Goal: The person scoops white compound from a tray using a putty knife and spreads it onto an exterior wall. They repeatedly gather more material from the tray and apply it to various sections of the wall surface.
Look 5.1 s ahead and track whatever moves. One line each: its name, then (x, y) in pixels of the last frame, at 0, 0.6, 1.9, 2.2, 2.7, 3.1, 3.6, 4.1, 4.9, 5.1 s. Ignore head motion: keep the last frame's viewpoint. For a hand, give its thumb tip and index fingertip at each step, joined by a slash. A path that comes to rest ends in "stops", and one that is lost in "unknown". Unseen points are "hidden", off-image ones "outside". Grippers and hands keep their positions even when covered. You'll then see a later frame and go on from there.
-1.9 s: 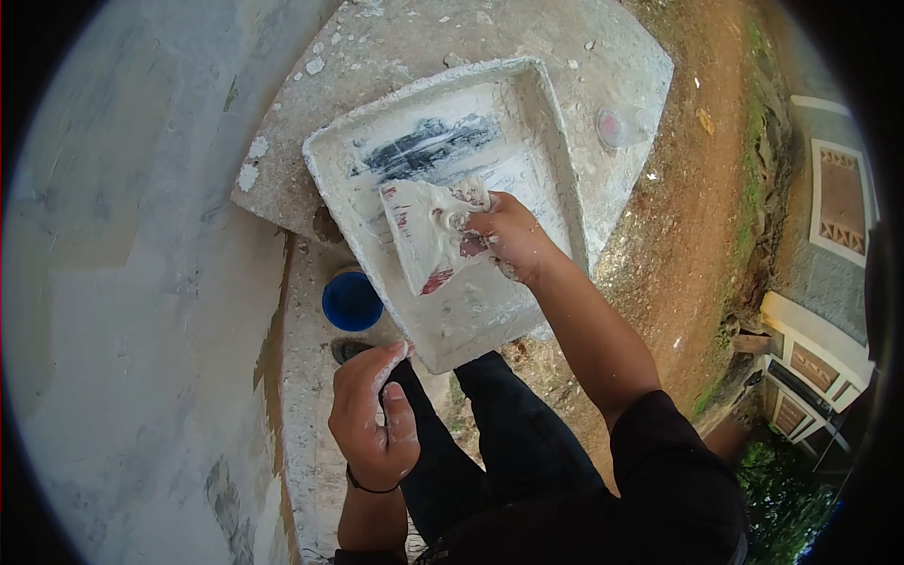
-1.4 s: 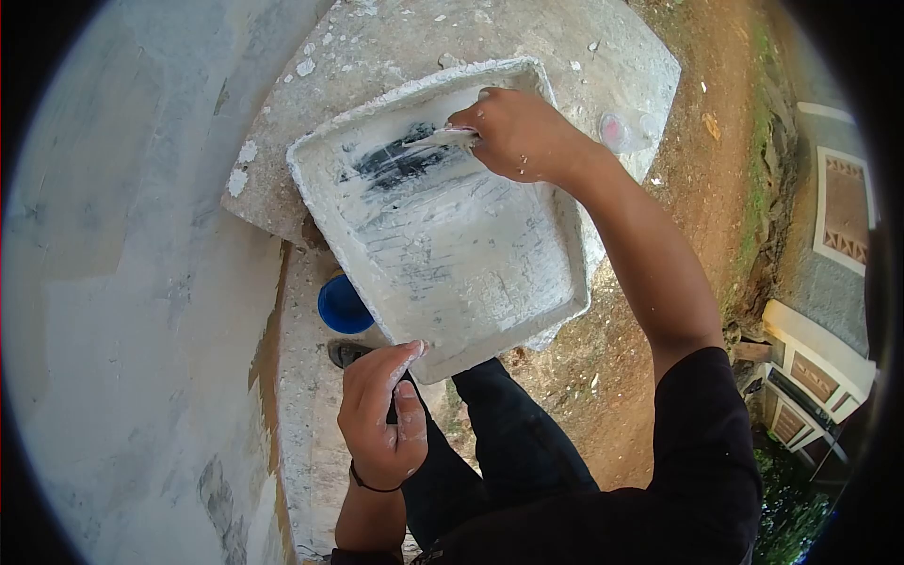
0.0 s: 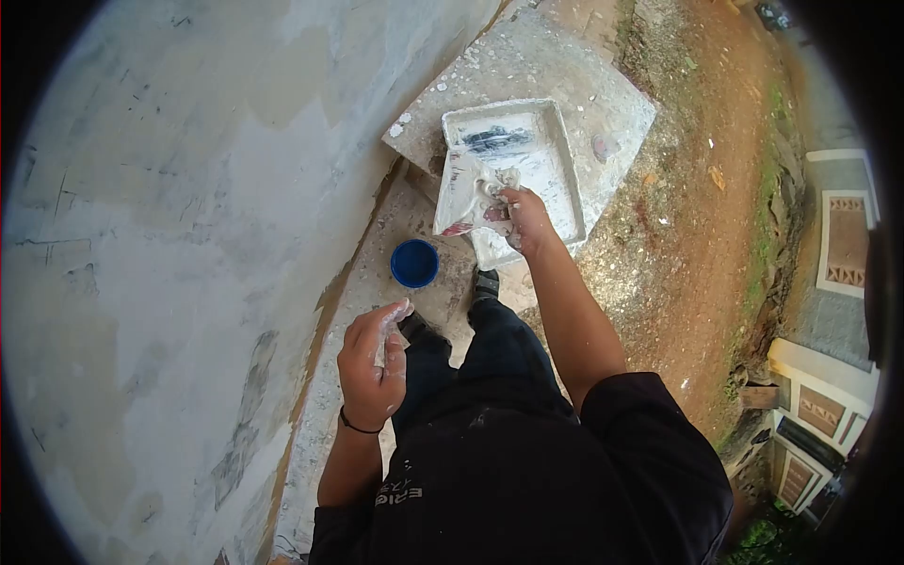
wide red putty knife coated in white compound: (469, 195) (309, 337) outside outside outside outside outside outside hidden hidden
left hand: (389, 339)/(398, 307) (372, 508)/(354, 485) outside outside outside outside stops
right hand: (496, 191)/(487, 189) (344, 296)/(311, 282) outside outside outside outside outside outside unknown

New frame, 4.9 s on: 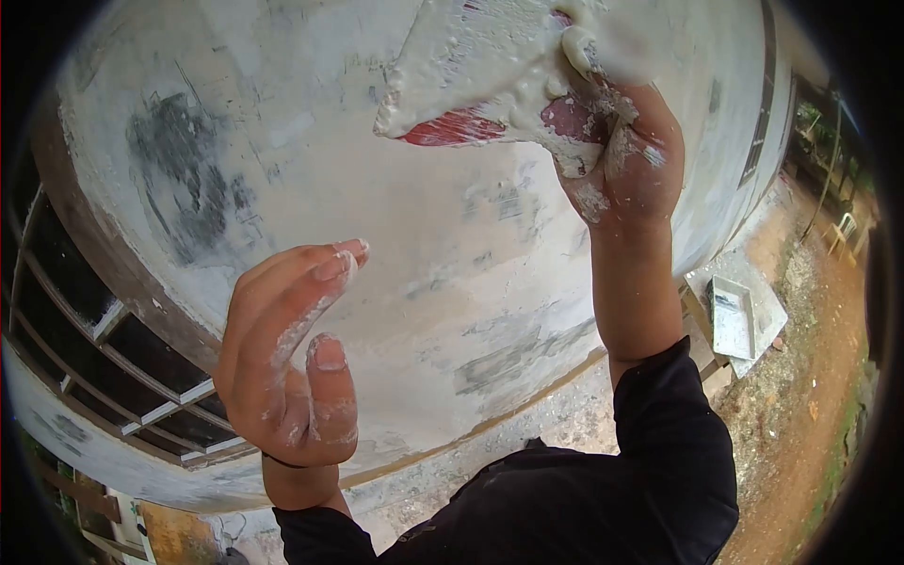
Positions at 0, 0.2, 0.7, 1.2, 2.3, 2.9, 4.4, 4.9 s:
wide red putty knife coated in white compound: (487, 71) outside outside hidden hidden hidden outside outside
left hand: (325, 338)/(328, 269) (412, 150)/(455, 73) outside unknown
right hand: (620, 66)/(569, 27) outside unknown

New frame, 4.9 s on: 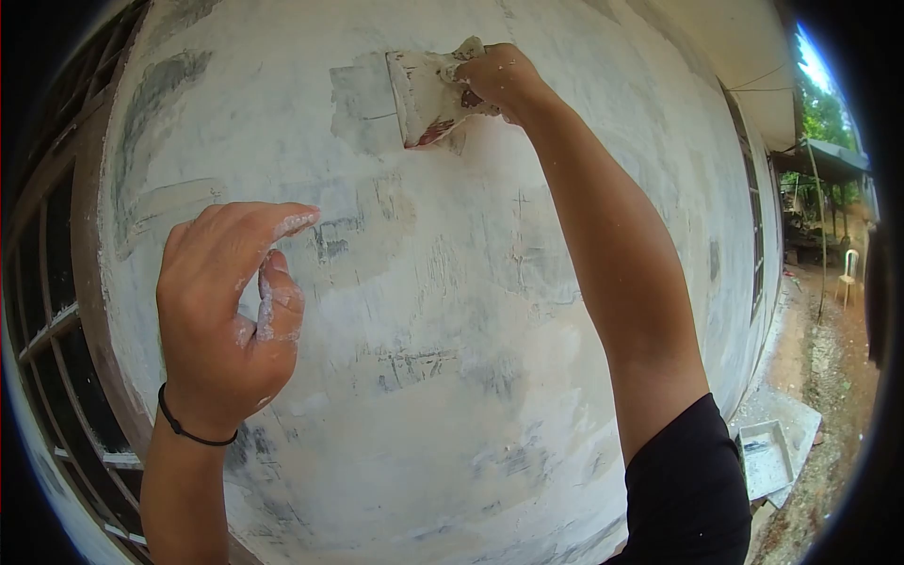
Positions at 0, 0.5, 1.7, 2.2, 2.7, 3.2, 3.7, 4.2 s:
wide red putty knife coated in white compound: (428, 96) hidden (484, 55) (326, 125) (218, 240) (608, 498) outside hidden
left hand: (256, 267)/(295, 226) (199, 308)/(222, 255) (180, 285)/(213, 243) (116, 349)/(133, 309) (161, 435)/(166, 389) outside outside unknown
right hand: (457, 76)/(471, 83) (363, 98)/(363, 96) (504, 23)/(506, 26) (247, 136)/(250, 132) (237, 219)/(254, 215) (647, 488)/(619, 478) outside unknown

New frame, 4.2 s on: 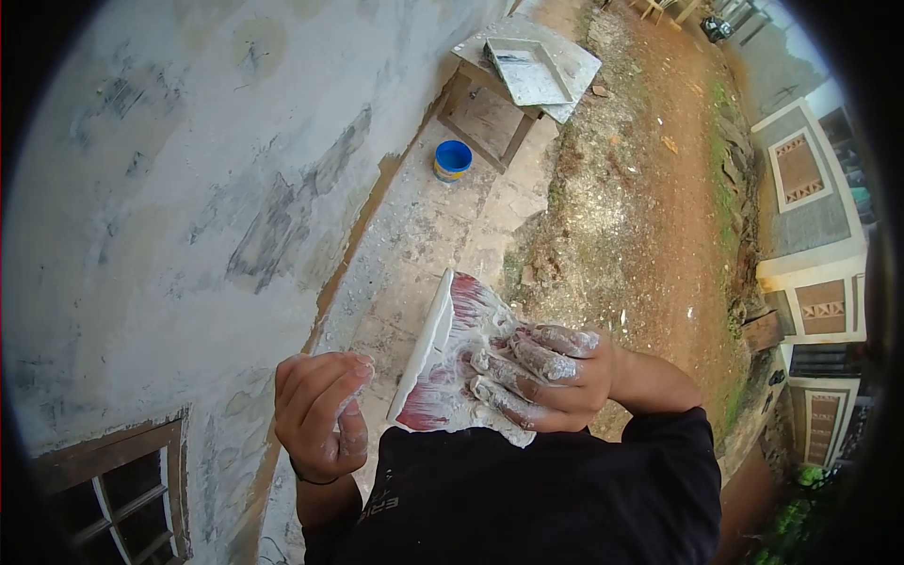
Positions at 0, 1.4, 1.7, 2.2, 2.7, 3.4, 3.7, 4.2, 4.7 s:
wide red putty knife coated in white compound: (455, 360) (592, 21) (575, 14) (541, 36) (523, 53) stops
left hand: (351, 392)/(357, 369) outside outside (530, 23)/(530, 24) (535, 58)/(536, 57) (528, 64)/(530, 63) stops
right hand: (519, 394)/(499, 385) (612, 26)/(607, 23) (594, 19)/(588, 14) (554, 40)/(547, 35) (529, 58)/(525, 55) stops

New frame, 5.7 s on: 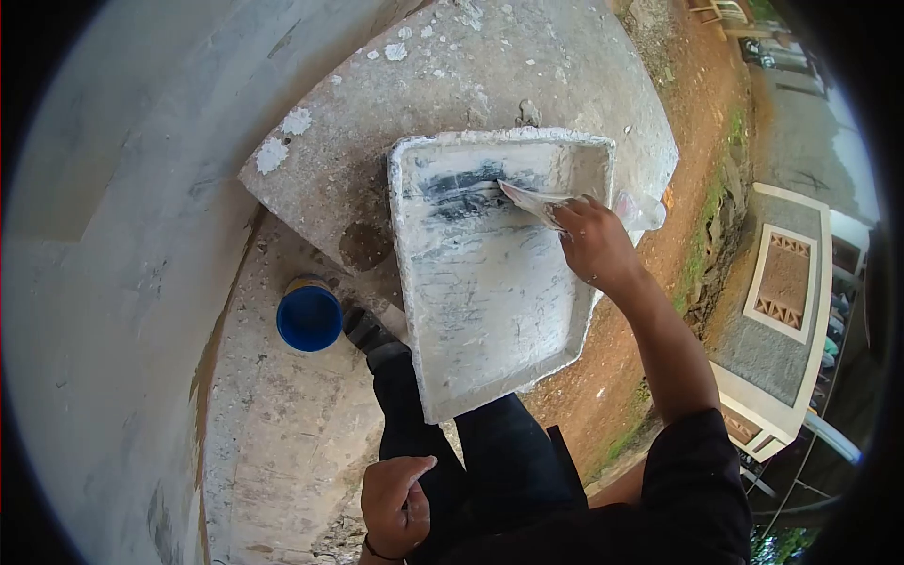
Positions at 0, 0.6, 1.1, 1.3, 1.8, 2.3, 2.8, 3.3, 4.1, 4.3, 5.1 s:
wide red putty knife coated in white compound: (534, 203) (476, 229) (437, 285) (447, 282) (633, 399) hidden hidden hidden hidden hidden hidden
left hand: (415, 487)/(428, 463) (387, 515)/(398, 495) (430, 564)/(433, 544) outside/(474, 556) outside unknown
right hand: (568, 229)/(556, 216) (486, 262)/(489, 244) (458, 305)/(448, 291) (471, 299)/(457, 290) (673, 378)/(651, 357) unknown

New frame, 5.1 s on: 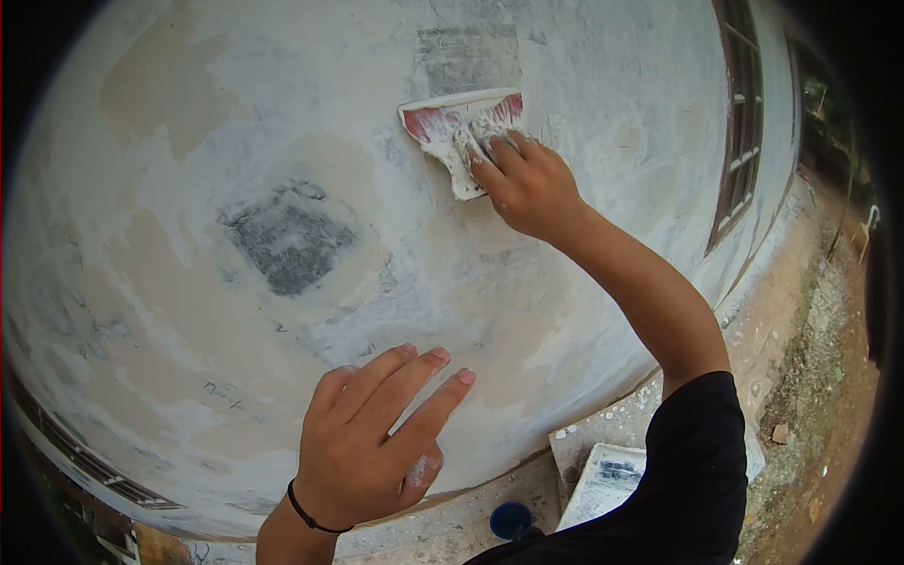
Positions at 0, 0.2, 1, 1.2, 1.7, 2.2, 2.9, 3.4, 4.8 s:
wide red putty knife coated in white compound: (460, 131) (472, 183) (497, 197) (498, 165) (485, 95) (503, 286) (502, 287) (494, 176) (439, 253)
left hand: (413, 433)/(463, 378) (416, 419)/(468, 369) (419, 455)/(470, 409) (425, 442)/(486, 400) (446, 395)/(500, 343) (480, 424)/(524, 375) (446, 427)/(484, 377) (445, 435)/(499, 391) (354, 452)/(363, 406)
right hand: (487, 174)/(474, 156) (510, 208)/(492, 191) (528, 231)/(511, 213) (540, 151)/(506, 139) (517, 125)/(499, 106) (539, 287)/(530, 285) (516, 323)/(508, 307) (539, 164)/(510, 144) (451, 298)/(441, 278)

